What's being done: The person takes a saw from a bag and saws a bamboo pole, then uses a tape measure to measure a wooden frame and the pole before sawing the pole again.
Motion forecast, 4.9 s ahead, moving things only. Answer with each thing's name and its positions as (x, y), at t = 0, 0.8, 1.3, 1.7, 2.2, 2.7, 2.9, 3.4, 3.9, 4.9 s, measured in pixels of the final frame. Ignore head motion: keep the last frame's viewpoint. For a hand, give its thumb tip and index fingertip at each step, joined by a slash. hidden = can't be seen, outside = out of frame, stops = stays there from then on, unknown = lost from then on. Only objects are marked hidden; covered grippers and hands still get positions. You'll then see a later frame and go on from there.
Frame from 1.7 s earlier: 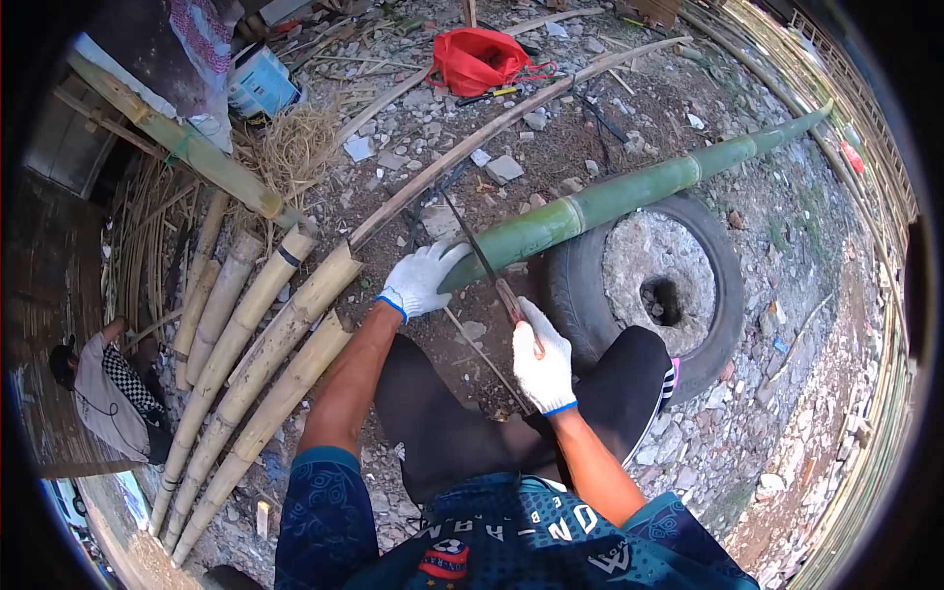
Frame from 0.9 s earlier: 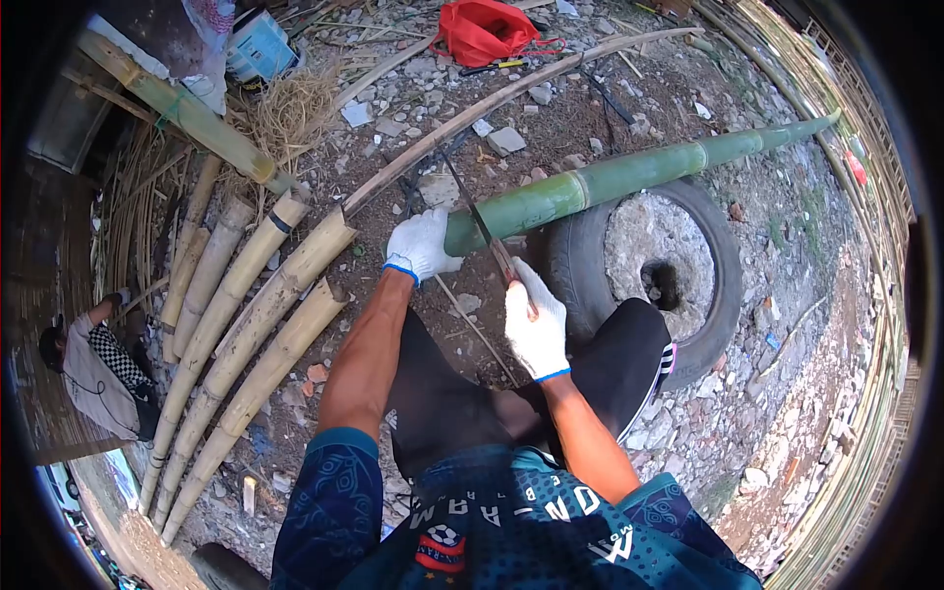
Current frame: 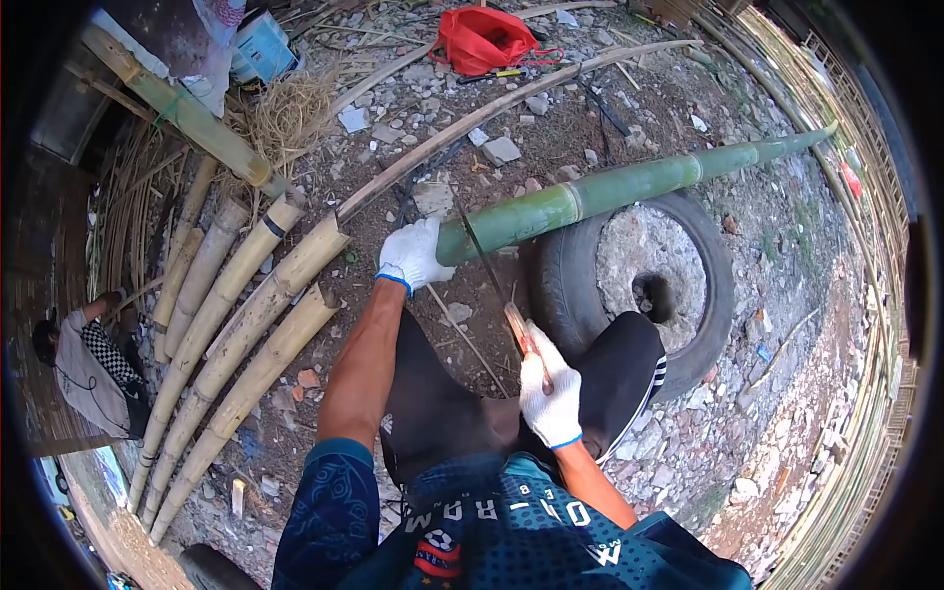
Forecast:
hand saw with wooden handle: (501, 294) (498, 286) (492, 281) (492, 280) (460, 210) (487, 272) (459, 210) (479, 255) (498, 293) (503, 304)
long green bamboo pole: (622, 186) (623, 186) (620, 186) (613, 186) (614, 191) (609, 193) (609, 194) (610, 197) (610, 194) (604, 201)
left hand: (451, 271)/(437, 229) (451, 269)/(433, 230) (448, 269)/(431, 231) (452, 267)/(435, 228) (382, 235)/(365, 249) (376, 237)/(385, 267) (377, 240)/(386, 266) (375, 244)/(383, 266) (375, 244)/(385, 266) (380, 249)/(390, 272)
right hand: (528, 354)/(531, 329) (526, 344)/(529, 321) (521, 339)/(524, 313) (517, 347)/(522, 321) (480, 239)/(484, 227) (511, 325)/(516, 299) (481, 242)/(483, 232) (505, 305)/(508, 282) (527, 351)/(529, 327) (528, 355)/(530, 329)

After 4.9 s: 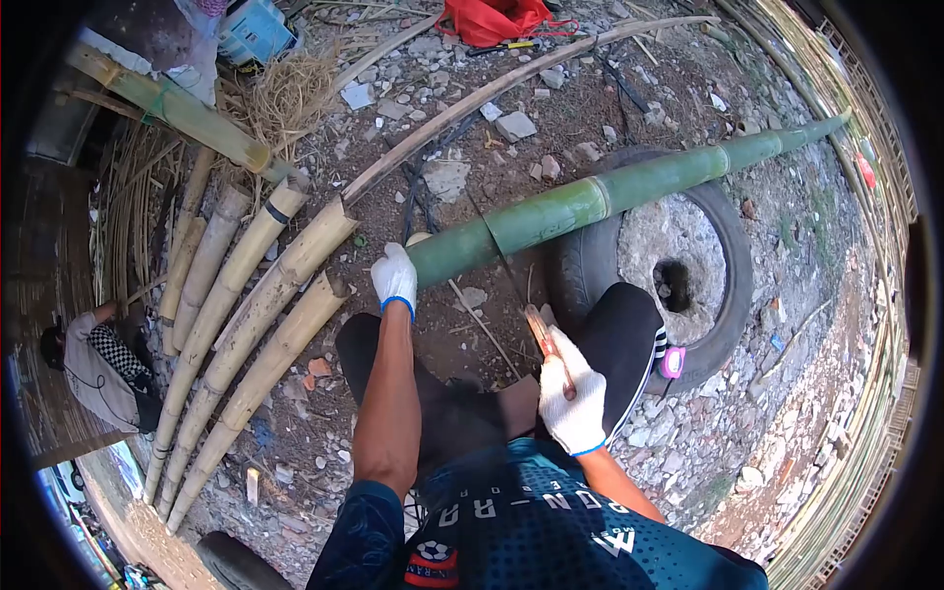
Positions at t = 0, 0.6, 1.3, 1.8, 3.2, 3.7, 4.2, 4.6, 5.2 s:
hand saw with wooden handle: (524, 299) (503, 255) (507, 263) (536, 327) (497, 239) (495, 237) (526, 302) (515, 278) (521, 289)
long green bamboo pole: (628, 186) (629, 191) (635, 192) (636, 193) (646, 183) (645, 186) (653, 197) (643, 192) (643, 193)
right hand: (549, 353)/(551, 326) (523, 298)/(527, 274) (530, 311)/(535, 283) (555, 383)/(561, 353) (514, 270)/(515, 253) (519, 286)/(523, 266) (540, 345)/(547, 318) (528, 311)/(532, 284) (535, 326)/(539, 303)

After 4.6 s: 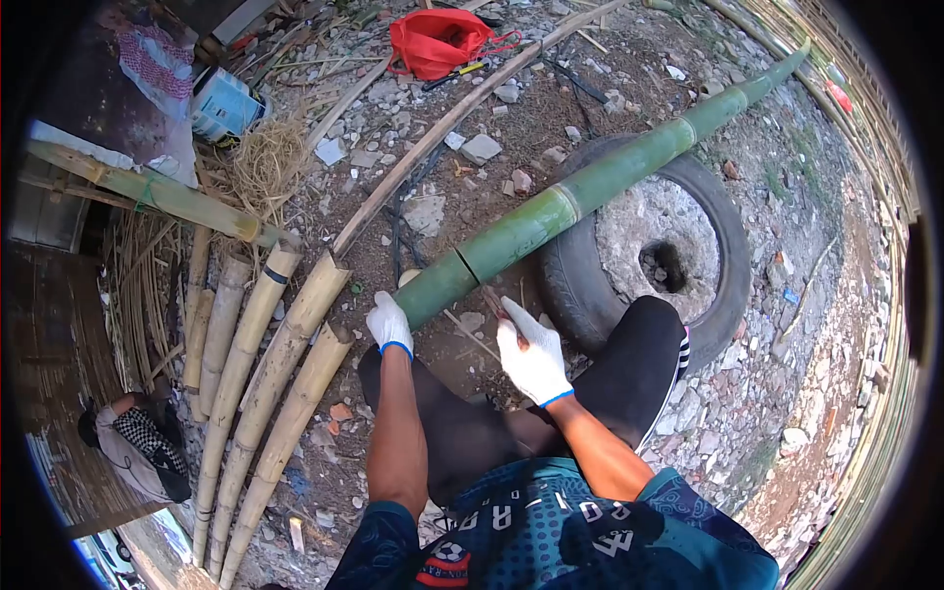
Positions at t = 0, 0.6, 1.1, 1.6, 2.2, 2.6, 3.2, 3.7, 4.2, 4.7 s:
hand saw with wooden handle: (487, 295) (496, 305) (471, 285) (507, 336) (488, 337) (467, 302) (625, 216) (735, 273) (730, 289) (730, 289)
long green bamboo pole: (597, 183) (598, 184) (595, 187) (602, 183) (612, 176) (612, 176) (612, 176) (648, 163) (651, 176) (657, 194)
short green bamboo piece: hidden (433, 291) (432, 291) (435, 289) (436, 291) (416, 299) (391, 305) (380, 312) stops
pink and teal tape measure: (686, 336) (686, 336) (686, 336) (686, 336) (686, 336) (686, 336) (686, 336) (686, 336) (681, 348) (731, 393)
left hand: (379, 295)/(398, 309) (378, 294)/(397, 302) (380, 297)/(397, 300) (385, 295)/(403, 299) (395, 302)/(411, 299) (370, 311)/(383, 311) (353, 306)/(344, 332) (464, 266)/(471, 269) (485, 269)/(487, 266) (447, 322)/(455, 315)
right hand: (506, 323)/(507, 297) (517, 337)/(519, 314) (491, 313)/(492, 297) (529, 371)/(529, 346) (517, 373)/(521, 344) (501, 333)/(500, 305) (670, 316)/(672, 285) (703, 324)/(721, 304) (672, 346)/(687, 324) (747, 385)/(743, 365)

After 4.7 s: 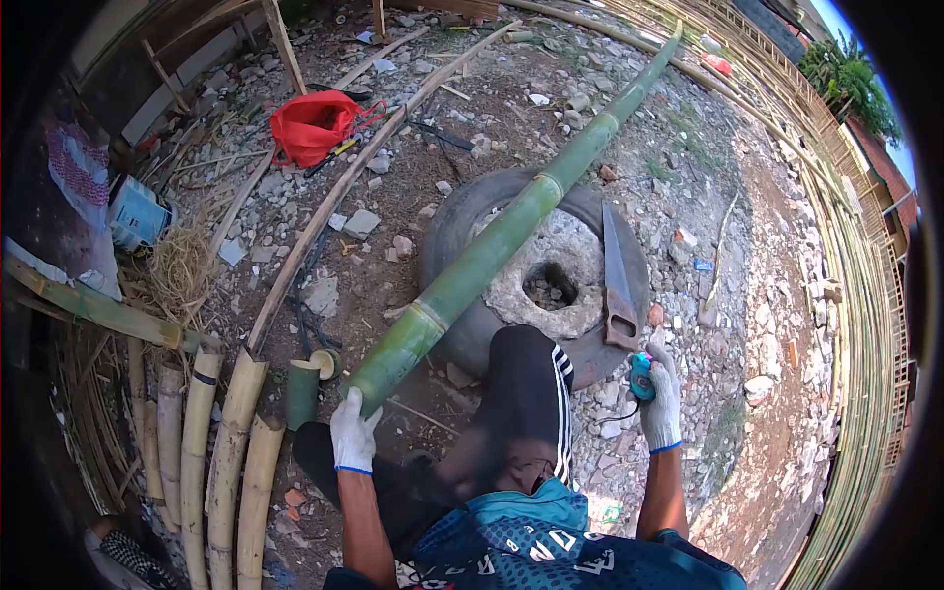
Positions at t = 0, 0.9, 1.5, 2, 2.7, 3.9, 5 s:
hand saw with wooden handle: (618, 280) (618, 280) (618, 280) (618, 280) (618, 280) (613, 281) (425, 359)
pink and teal tape measure: (642, 376) (378, 399) (448, 279) (448, 276) (448, 278) (585, 355) hidden
left hand: (351, 389)/(360, 383) (359, 411)/(364, 414) (336, 398)/(334, 401) (396, 358)/(386, 328) (379, 355)/(389, 326) (387, 378)/(386, 327) (387, 378)/(383, 326)
right hand: (657, 363)/(649, 347) (375, 419)/(358, 397) (448, 287)/(440, 278) (448, 277)/(446, 272) (451, 279)/(449, 273) (603, 337)/(617, 322) (470, 398)/(474, 392)

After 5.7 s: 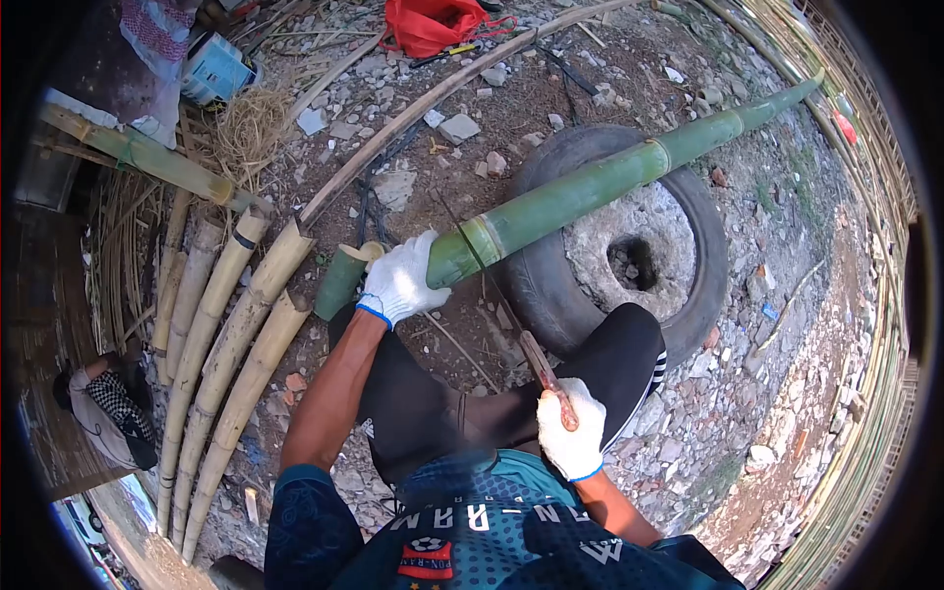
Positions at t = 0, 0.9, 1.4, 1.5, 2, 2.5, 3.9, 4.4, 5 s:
hand saw with wooden handle: (513, 316) (473, 252) (492, 281) (513, 317) (498, 292) (471, 249) (513, 322) (443, 215) (461, 239)
long green bamboo pole: (608, 178) (603, 181) (600, 179) stops
left hand: (445, 292)/(433, 235) (454, 284)/(431, 240) (371, 260)/(377, 263) (370, 257)/(381, 261) (369, 263)/(383, 269) (371, 263)/(384, 269) (371, 261)/(381, 271) (377, 265)/(377, 265) (376, 258)/(378, 262)
right hand: (544, 389)/(547, 387) (502, 301)/(507, 302) (532, 350)/(538, 317) (562, 395)/(567, 365) (542, 375)/(548, 349) (508, 306)/(510, 282) (566, 414)/(569, 376) (462, 226)/(464, 215) (496, 276)/(499, 252)

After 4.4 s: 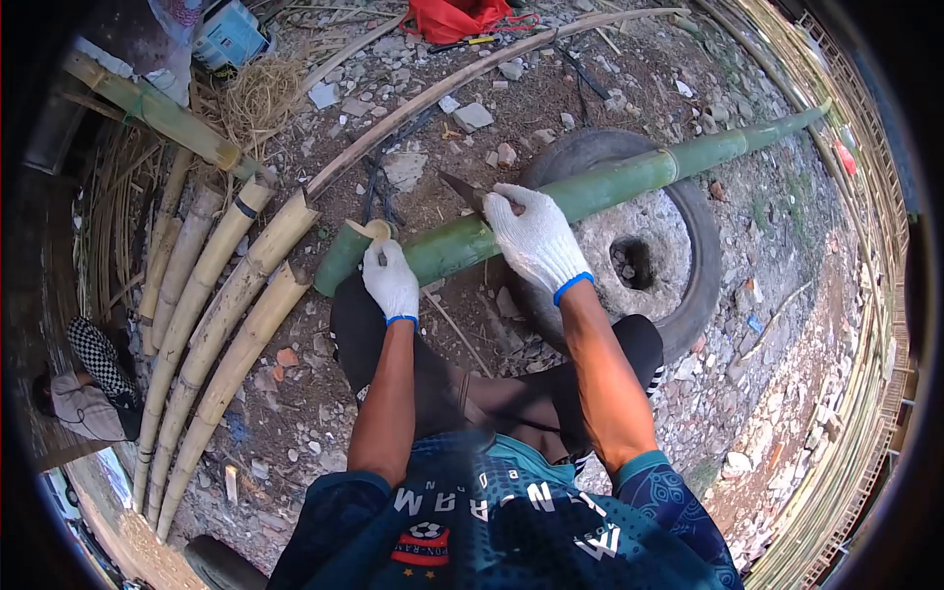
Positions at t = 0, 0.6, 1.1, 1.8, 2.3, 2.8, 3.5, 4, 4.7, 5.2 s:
hand saw with wooden handle: (470, 196) (486, 221) (481, 213) (486, 221) (525, 269) (508, 229) (464, 177) (457, 167) (474, 193) (469, 184)
long green bamboo pole: (614, 181) (608, 179) (610, 179) (605, 178) (607, 179) (616, 179) (611, 163) (609, 161) (606, 163) (611, 168)
left hand: (389, 242)/(388, 241) (388, 235)/(388, 240) (392, 243)/(390, 241) (385, 245)/(391, 246) (372, 239)/(388, 249) (372, 250)/(387, 263) (374, 235)/(387, 260) (373, 235)/(387, 263) (374, 231)/(387, 261) (376, 223)/(386, 255)
right hand: (490, 208)/(489, 199) (516, 260)/(519, 237) (514, 232)/(514, 213) (525, 274)/(526, 245) (573, 343)/(568, 317) (554, 294)/(551, 278) (503, 223)/(508, 209) (482, 190)/(486, 182) (516, 238)/(519, 224) (490, 212)/(499, 203)

